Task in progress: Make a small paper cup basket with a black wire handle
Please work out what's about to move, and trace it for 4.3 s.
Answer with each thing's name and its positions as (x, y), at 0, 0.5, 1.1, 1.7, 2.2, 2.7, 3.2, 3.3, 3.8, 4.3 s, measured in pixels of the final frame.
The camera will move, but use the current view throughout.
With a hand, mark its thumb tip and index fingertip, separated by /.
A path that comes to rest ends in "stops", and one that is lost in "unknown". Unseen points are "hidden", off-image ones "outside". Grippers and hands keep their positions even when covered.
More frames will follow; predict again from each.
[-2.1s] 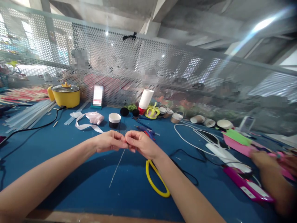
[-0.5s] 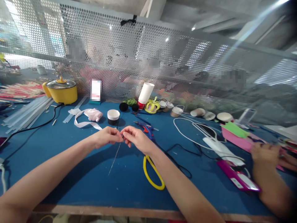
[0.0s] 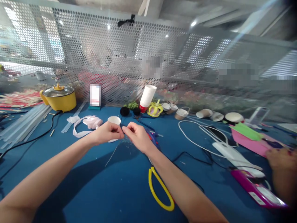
thin metal wire partly wrapped in black yarn: (116, 148) (116, 146) (118, 152) (115, 149) (113, 148) (116, 149) (118, 151) (117, 149) (119, 150) (120, 152)

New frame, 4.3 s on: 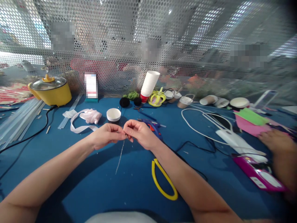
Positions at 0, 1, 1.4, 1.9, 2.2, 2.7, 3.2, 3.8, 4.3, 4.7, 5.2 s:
thin metal wire partly wrapped in black yarn: (122, 149) (119, 146) (118, 145) (121, 146) (120, 144) (121, 148) (121, 146) (124, 145) (124, 148) (123, 147) (120, 145)

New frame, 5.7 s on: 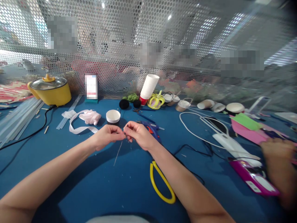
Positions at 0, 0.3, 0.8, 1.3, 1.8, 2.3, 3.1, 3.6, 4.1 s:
left hand: (127, 136)/(123, 138) (126, 137)/(123, 137) (127, 135)/(123, 137) (127, 136)/(123, 138) (127, 135)/(122, 138) (125, 134)/(122, 135) (127, 136)/(122, 137) (123, 140)/(119, 141) (121, 141)/(120, 140)
right hand: (123, 127)/(126, 131) (123, 127)/(127, 131) (123, 126)/(125, 131) (123, 126)/(128, 132) (123, 127)/(124, 130) (122, 125)/(125, 130) (122, 125)/(126, 130) (117, 131)/(119, 133) (118, 132)/(121, 134)

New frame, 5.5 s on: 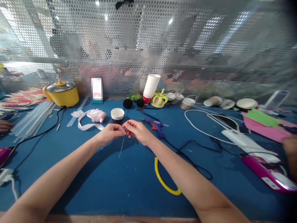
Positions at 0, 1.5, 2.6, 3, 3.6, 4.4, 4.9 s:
thin metal wire partly wrapped in black yarn: (123, 140) (123, 140) (121, 141) (126, 128) (119, 139) (123, 139) (123, 137)
left hand: (128, 133)/(124, 135) (127, 132)/(125, 135) (126, 130)/(124, 134) (124, 128)/(124, 132) (127, 130)/(124, 133) stops

